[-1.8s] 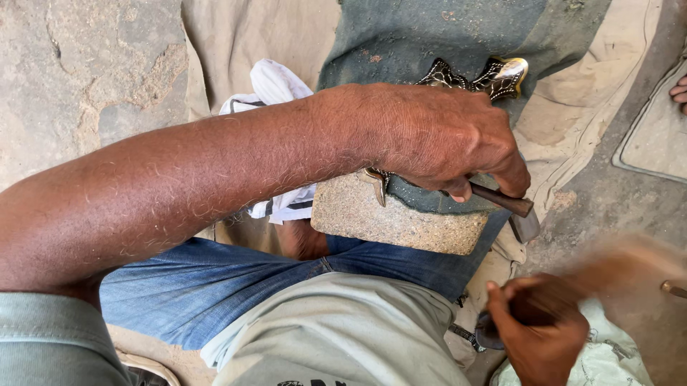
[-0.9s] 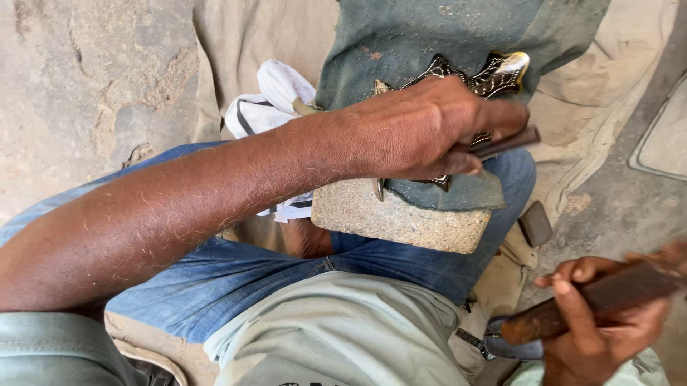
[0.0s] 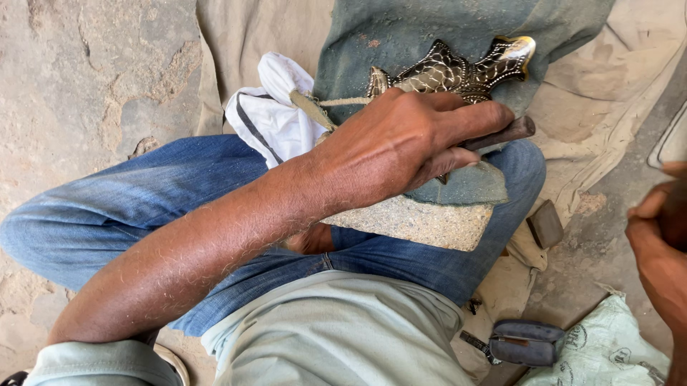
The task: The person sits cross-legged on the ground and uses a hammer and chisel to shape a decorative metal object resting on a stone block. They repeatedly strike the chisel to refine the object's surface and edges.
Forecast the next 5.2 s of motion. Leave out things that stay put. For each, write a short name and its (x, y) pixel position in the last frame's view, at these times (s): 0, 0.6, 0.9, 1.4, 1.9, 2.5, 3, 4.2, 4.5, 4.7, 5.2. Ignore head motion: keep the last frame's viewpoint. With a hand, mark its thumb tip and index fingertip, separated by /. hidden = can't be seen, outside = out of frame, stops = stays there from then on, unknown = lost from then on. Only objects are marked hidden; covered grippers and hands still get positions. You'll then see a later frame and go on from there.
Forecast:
dark metal chisel: (494, 138) (492, 145) (493, 146) (495, 153) (495, 158) (500, 160) (502, 165) (500, 155) (501, 161) (501, 169) (494, 171)
wooden mallet stick: (676, 214) (629, 174) (639, 234) (649, 230) (610, 186) (646, 238) (620, 212) (640, 220) (617, 255) (625, 252) (616, 269)
left hand: (475, 166)/(508, 116) (479, 174)/(518, 125) (479, 178)/(513, 131) (477, 176)/(527, 131) (473, 181)/(523, 136) (478, 185)/(526, 141) (475, 185)/(531, 142) (481, 186)/(541, 141) (477, 185)/(547, 143) (472, 191)/(530, 161) (464, 192)/(526, 158)
right hand: (642, 220)/(649, 220) (609, 224)/(627, 209) (608, 214)/(646, 188) (593, 226)/(608, 227) (581, 228)/(606, 215) (588, 237)/(596, 242) (581, 245)/(603, 243) (574, 236)/(598, 229) (574, 223)/(629, 219) (566, 230)/(611, 219) (540, 254)/(570, 252)

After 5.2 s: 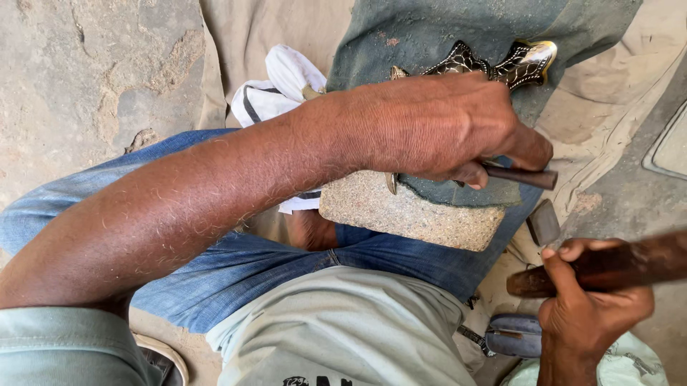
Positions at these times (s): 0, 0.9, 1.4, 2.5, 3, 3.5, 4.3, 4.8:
dark metal chisel: (511, 174) (500, 195) (495, 160) (498, 174) (488, 187) (528, 171) (348, 148) (412, 269)
wooden mallet stick: (617, 268) (578, 255) (622, 306) (622, 255) (576, 251) (641, 314) (474, 286) (474, 286)
engraved black and brass ornament: (468, 88) (468, 88) (468, 88) (468, 88) (468, 88) (468, 88) (468, 88) (464, 140)
left hand: (480, 193)/(544, 163) (476, 188)/(517, 183) (473, 185)/(513, 146) (472, 189)/(527, 155) (472, 201)/(521, 172) (501, 193)/(565, 153) (349, 159)/(354, 134) (413, 239)/(444, 212)
right hand: (544, 253)/(573, 251) (522, 254)/(539, 254) (557, 286)/(613, 267) (559, 295)/(589, 288) (538, 288)/(569, 287) (574, 298)/(626, 281) (500, 237)/(508, 224) (505, 109)/(504, 82)

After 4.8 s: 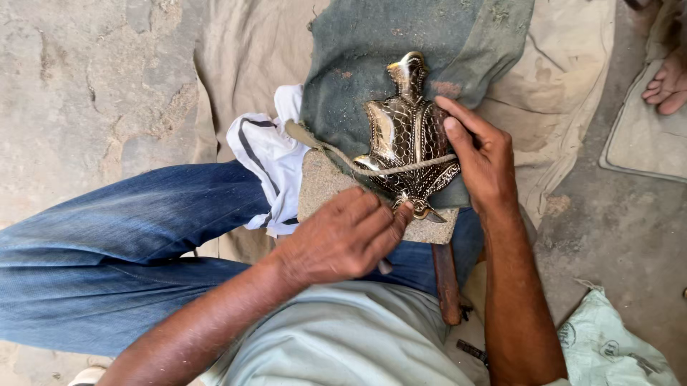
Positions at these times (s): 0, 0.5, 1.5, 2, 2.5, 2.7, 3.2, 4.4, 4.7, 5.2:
dark metal chisel: (382, 264) (397, 257) (369, 164) (411, 128) (440, 148) (430, 157) (440, 163) (434, 172) (435, 171) (380, 336)
wooden mallet stick: (444, 277) (444, 277) (442, 253) (586, 212) (613, 242) (616, 259) outside (596, 194) (627, 189) (603, 233)
engraved black and brass ornament: (410, 145) (418, 142) (425, 142) stops
left hand: (381, 238)/(403, 209) (406, 257)/(428, 209) (355, 182)/(374, 155) (405, 158)/(413, 126) (423, 175)/(441, 134) (424, 181)/(443, 141) (426, 189)/(460, 139) (421, 192)/(453, 149) (418, 195)/(449, 156) (369, 346)/(372, 323)
right hand: (449, 121)/(445, 99) (471, 207)/(475, 194) (432, 252)/(454, 215) (535, 285)/(539, 227) (543, 259)/(580, 235) (556, 265)/(584, 237) (657, 248)/(665, 240) (635, 249)/(654, 221) (642, 241)/(662, 226) (557, 233)/(593, 209)

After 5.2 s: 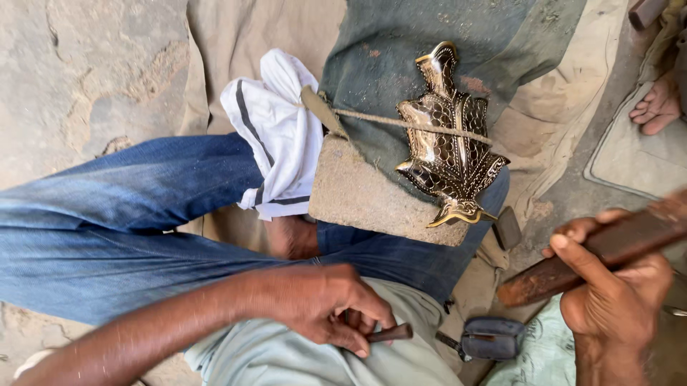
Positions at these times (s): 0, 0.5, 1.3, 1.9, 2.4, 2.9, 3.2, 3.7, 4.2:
dark metal chisel: (384, 335) (477, 133) (486, 149) (490, 153) (494, 156) (494, 163) (495, 165) (497, 169) (495, 174)
wooden mallet stick: (606, 247) (603, 243) (606, 230) (605, 237) (601, 259) (621, 222) (629, 206) (630, 251) (643, 264)
left hand: (374, 344)/(375, 320) (461, 167)/(483, 118) (460, 178)/(498, 137) (465, 180)/(502, 149) (466, 184)/(514, 149) (466, 186)/(514, 154) (462, 191)/(514, 159) (463, 194)/(524, 166) (463, 196)/(519, 169)
right hand: (559, 243)/(596, 223) (564, 244)/(598, 218) (576, 234)/(582, 222) (566, 243)/(577, 241) (567, 246)/(583, 238) (569, 246)/(587, 239) (585, 251)/(595, 254) (586, 246)/(603, 239) (595, 249)/(611, 248)

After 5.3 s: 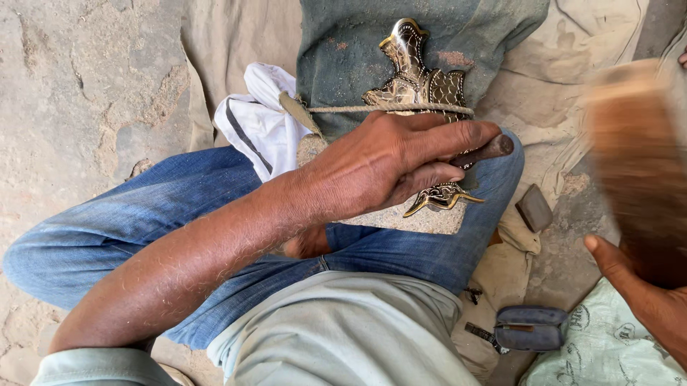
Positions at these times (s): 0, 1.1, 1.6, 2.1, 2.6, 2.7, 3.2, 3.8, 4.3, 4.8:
wooden mallet stick: (644, 177) (591, 163) (678, 252) (621, 193) (684, 263) (628, 195) outside outside (646, 179) (683, 228)
left hand: (462, 182)/(487, 133) (467, 181)/(493, 138) (462, 183)/(500, 141) (466, 180)/(503, 134) (469, 181)/(497, 136) (468, 180)/(501, 135) (462, 183)/(501, 137) (466, 180)/(498, 128) (458, 177)/(489, 131) (456, 175)/(486, 134)
right hand: (581, 266)/(601, 256) (587, 221)/(606, 220) (627, 240)/(658, 219) (623, 248)/(635, 238) (619, 247)/(656, 221) (621, 245)/(656, 219) (622, 245)/(653, 227) (618, 239)/(645, 239) (596, 252)/(617, 246) (608, 235)/(631, 242)

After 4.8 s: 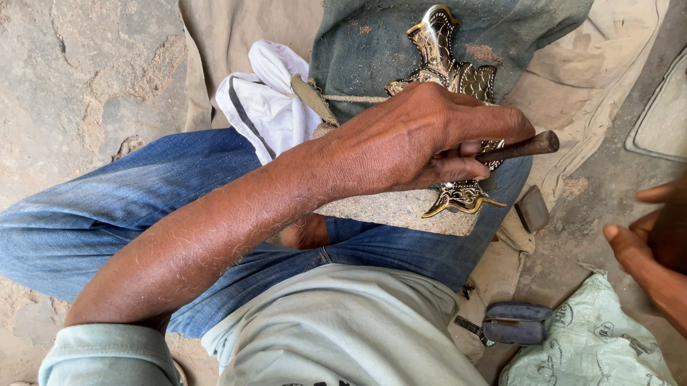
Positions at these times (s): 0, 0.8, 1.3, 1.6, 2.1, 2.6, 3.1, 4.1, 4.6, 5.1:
dark metal chisel: (515, 150) (514, 146) (512, 145) (513, 144) (512, 145) (512, 142) (512, 140) (507, 132) (506, 132) (502, 132)
wooden mallet stick: (672, 236) (656, 262) (649, 282) (654, 172) (637, 164) (676, 244) (680, 240) (685, 279) (683, 277) (625, 154)
left hand: (480, 177)/(516, 137) (482, 177)/(515, 136) (494, 173)/(529, 125) (486, 175)/(516, 132) (488, 178)/(520, 128) (488, 173)/(517, 131) (490, 172)/(524, 124) (492, 168)/(521, 115) (485, 163)/(513, 117) (486, 166)/(510, 115)
right hand: (600, 239)/(621, 246) (604, 213)/(625, 219) (604, 225)/(629, 240) (602, 199)/(633, 223) (606, 213)/(634, 236) (610, 219)/(637, 241) (608, 212)/(634, 234) (604, 204)/(627, 225) (611, 204)/(627, 213) (598, 205)/(612, 199)

